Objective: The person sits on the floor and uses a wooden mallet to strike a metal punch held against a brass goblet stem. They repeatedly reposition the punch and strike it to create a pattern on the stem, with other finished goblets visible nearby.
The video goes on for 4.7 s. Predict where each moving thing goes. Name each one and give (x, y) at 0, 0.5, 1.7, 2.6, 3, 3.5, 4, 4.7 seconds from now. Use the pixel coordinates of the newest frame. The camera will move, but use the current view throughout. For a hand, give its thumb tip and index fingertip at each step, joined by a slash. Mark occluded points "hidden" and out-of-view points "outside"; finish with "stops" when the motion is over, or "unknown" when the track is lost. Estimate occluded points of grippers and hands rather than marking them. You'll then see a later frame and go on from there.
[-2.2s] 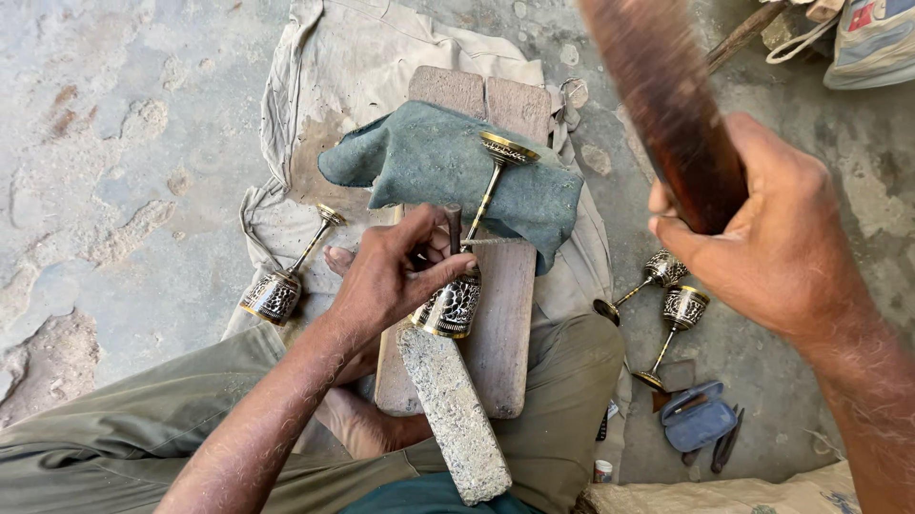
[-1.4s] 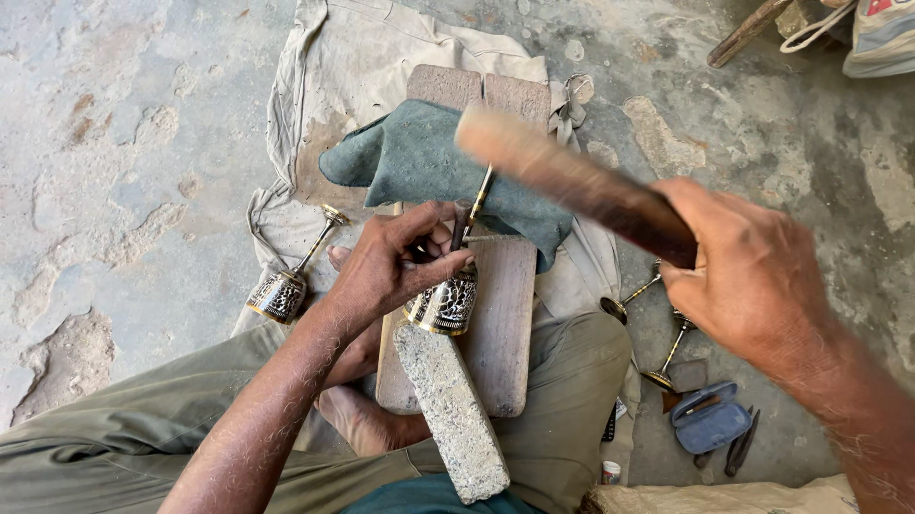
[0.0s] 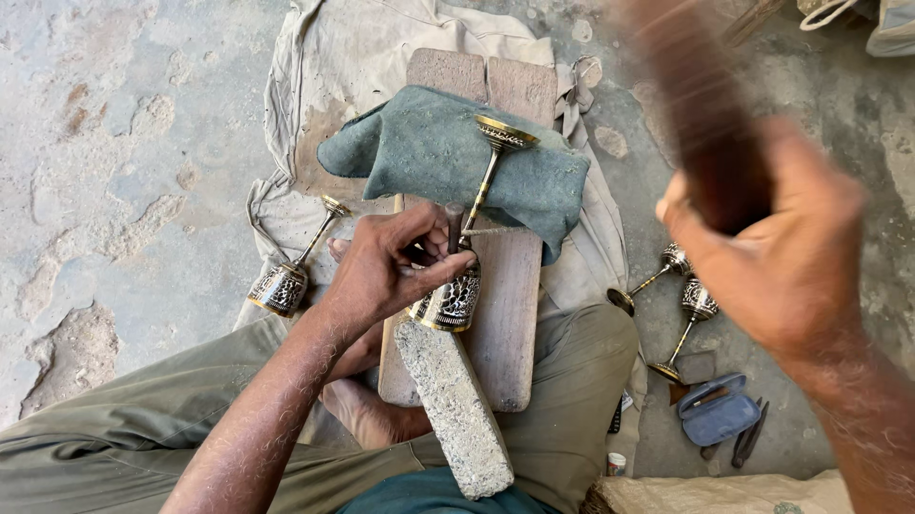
wooden mallet stick: (696, 107) (709, 202) (567, 326) (658, 323) (637, 314) (662, 316) (595, 326) (692, 421)
small metal punch: (455, 237) (468, 255) (517, 277) (521, 282) (517, 282) (518, 282) (513, 288) (449, 249)
left hand: (467, 262)/(440, 245) (490, 277)/(476, 255) (504, 296)/(534, 265) (506, 302)/(539, 269) (509, 299)/(534, 267) (504, 300)/(535, 265) (502, 303)/(531, 273) (459, 283)/(448, 249)
right hand: (664, 195)/(695, 163) (651, 291)/(676, 250) (557, 385)/(572, 369) (591, 370)/(603, 341) (593, 358)/(615, 333) (597, 362)/(617, 339) (604, 364)/(618, 328) (559, 373)/(590, 360)

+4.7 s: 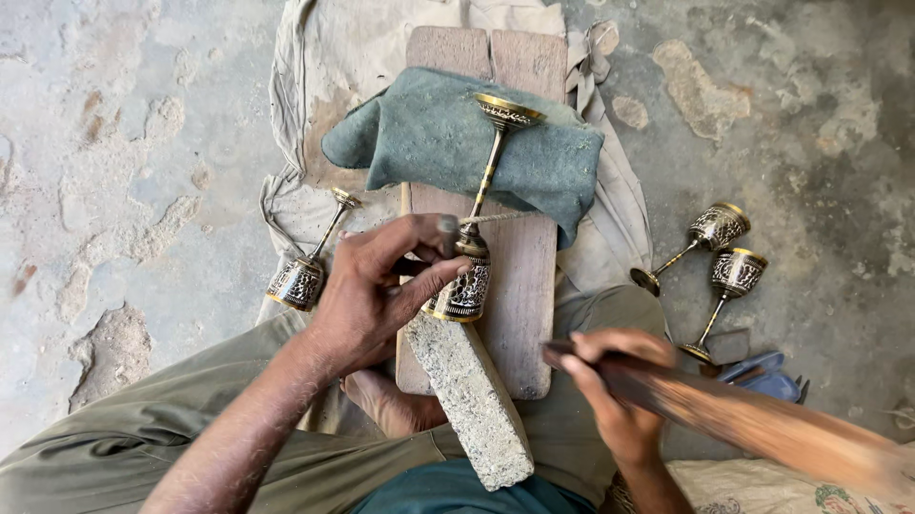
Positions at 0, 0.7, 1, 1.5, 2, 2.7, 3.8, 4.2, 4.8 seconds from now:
wooden mallet stick: (722, 410) (595, 226) (577, 239) (607, 195) (606, 257) (604, 241) (612, 247) (645, 261) (657, 310)
small metal punch: (448, 241) (451, 247) (453, 251) (456, 243) (458, 249) (449, 244) (469, 251) (510, 266) (525, 268)
left hand: (459, 276)/(447, 241) (464, 272)/(446, 239) (464, 270)/(449, 247) (465, 269)/(456, 237) (467, 271)/(458, 241) (465, 267)/(451, 247) (477, 276)/(473, 235) (500, 288)/(525, 249) (514, 287)/(537, 249)
right hand: (578, 360)/(610, 347) (688, 303)/(670, 201) (672, 307)/(655, 209) (669, 285)/(677, 193) (679, 313)/(660, 218) (679, 309)/(677, 217) (663, 318)/(683, 260) (584, 345)/(604, 315) (610, 376)/(638, 337)

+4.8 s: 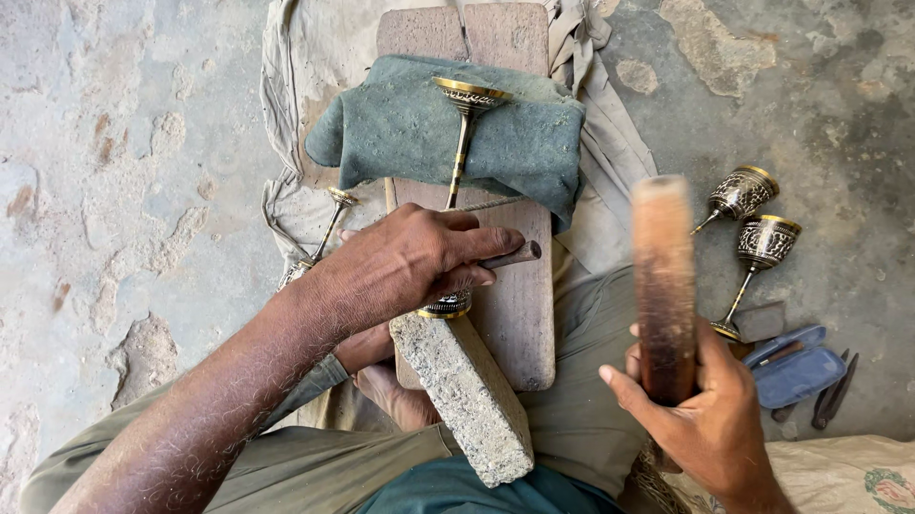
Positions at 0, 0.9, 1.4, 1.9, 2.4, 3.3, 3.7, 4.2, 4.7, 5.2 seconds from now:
wooden mallet stick: (665, 293) (739, 307) (692, 353) (714, 250) (705, 184) (715, 189) (622, 219) (706, 193) (606, 251) (654, 219)
small metal punch: (505, 258) (505, 263) (460, 240) (488, 222) (487, 225) (483, 224) (480, 227) (488, 227) (481, 231) (489, 232)
left hand: (493, 280)/(518, 237) (492, 286)/(518, 246) (466, 271)/(461, 238) (477, 258)/(486, 210) (474, 259)/(487, 215) (471, 262)/(485, 206) (475, 260)/(489, 204) (480, 263)/(495, 208) (477, 262)/(497, 205) (483, 262)/(510, 208)
right hand: (614, 366)/(646, 323) (624, 361)/(646, 358) (549, 360)/(564, 337) (640, 315)/(657, 287) (647, 281)/(656, 237) (660, 286)/(677, 257) (651, 294)/(663, 244) (650, 292)/(663, 247) (656, 306)/(666, 265) (664, 303)/(673, 256)

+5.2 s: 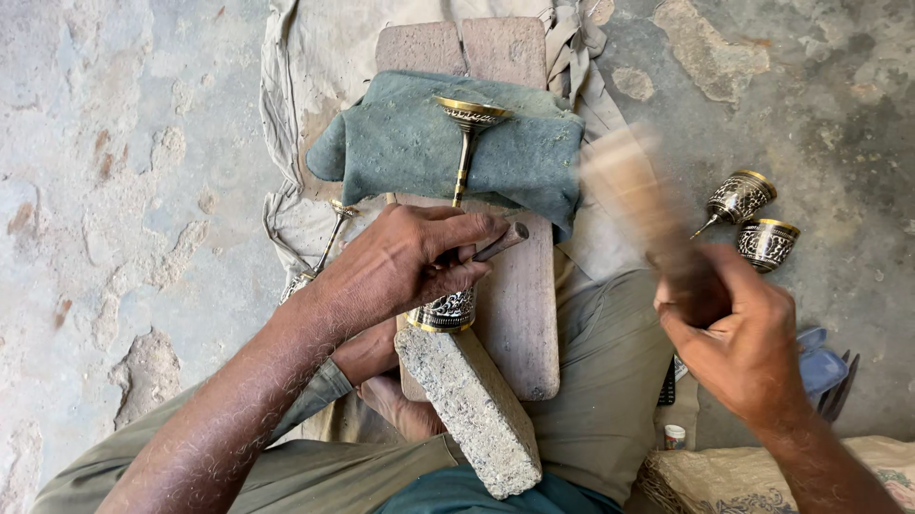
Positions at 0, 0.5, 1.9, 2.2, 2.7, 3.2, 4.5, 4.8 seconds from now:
wooden mallet stick: (658, 228) (754, 271) (594, 216) (627, 160) (607, 211) (677, 142) (685, 200) (729, 224)
small metal punch: (496, 246) (460, 226) (459, 230) (461, 229) (461, 232) (459, 242) (432, 256) (448, 262)
left hand: (490, 275)/(516, 222) (472, 265)/(476, 215) (462, 262)/(460, 212) (462, 264)/(461, 207) (461, 264)/(461, 212) (463, 272)/(452, 238) (447, 292)/(424, 259) (448, 302)/(438, 252)
right hand: (669, 311)/(677, 265) (636, 329)/(663, 298) (685, 266)/(677, 223) (684, 263)/(682, 210) (700, 272)/(699, 219) (684, 272)/(690, 224) (622, 326)/(640, 301) (660, 325)/(674, 285)

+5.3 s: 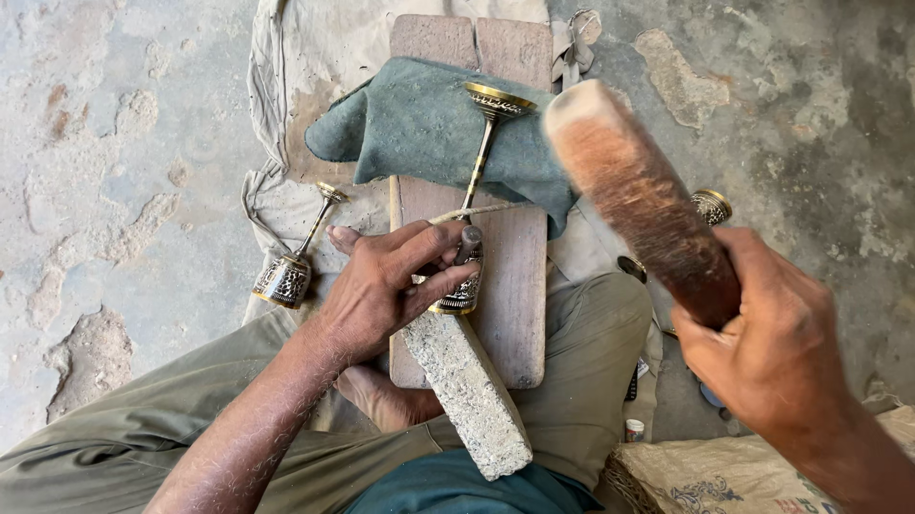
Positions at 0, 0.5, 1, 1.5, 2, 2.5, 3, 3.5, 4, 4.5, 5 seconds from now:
wooden mallet stick: (650, 211) (605, 263) (597, 257) (726, 196) (686, 256) (610, 293) (705, 308) (723, 272) (719, 263) (723, 252) (714, 252)
small metal punch: (466, 248) (469, 252) (471, 254) (472, 256) (461, 246) (480, 272) (482, 259) stops
left hand: (464, 282)/(459, 236) (467, 284)/(469, 237) (467, 284)/(470, 244) (469, 284)/(473, 248) (463, 288)/(463, 245) (467, 299)/(484, 260) (483, 292)/(495, 251) (475, 292)/(491, 247) stops
right hand: (672, 303)/(680, 245) (692, 305)/(701, 261) (685, 312)/(684, 263) (674, 299)/(688, 255) (577, 311)/(595, 303) (636, 342)/(673, 310) (616, 361)/(636, 352) (635, 366)/(658, 328) (643, 357)/(672, 324) (636, 351)/(670, 326) (641, 348)/(668, 313)

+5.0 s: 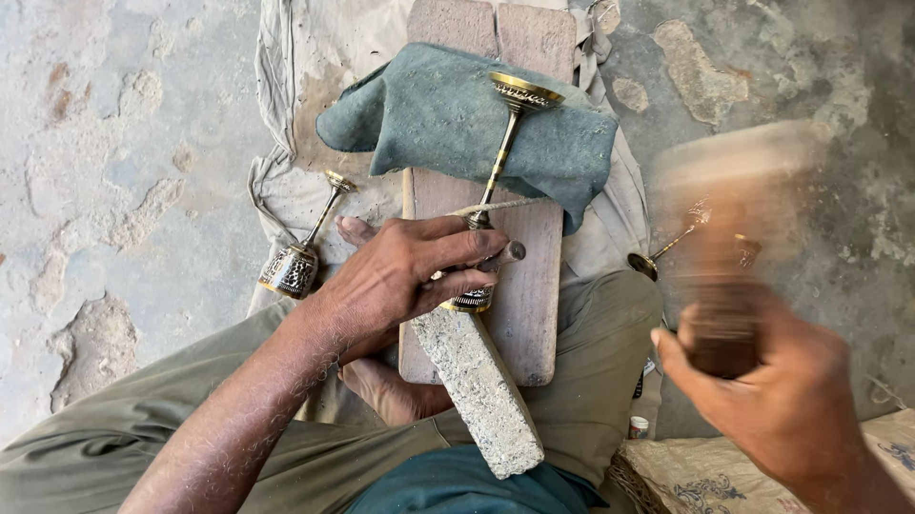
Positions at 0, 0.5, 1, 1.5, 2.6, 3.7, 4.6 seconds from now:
wooden mallet stick: (729, 250) (614, 295) (628, 297) (689, 226) (736, 267) (620, 254) (694, 241)
small metal punch: (497, 258) (484, 264) (476, 264) (433, 226) (537, 240) stops
left hand: (484, 291)/(500, 247) (481, 292)/(499, 247) (472, 288)/(484, 249) (456, 256)/(427, 240) (523, 264)/(544, 226) (524, 266)/(544, 223) (521, 262)/(548, 218)
right hand: (652, 346)/(680, 311) (651, 355)/(676, 320) (642, 351)/(664, 334) (622, 307)/(634, 277) (629, 316)/(651, 293) (640, 315)/(654, 275) (641, 304)/(658, 273)

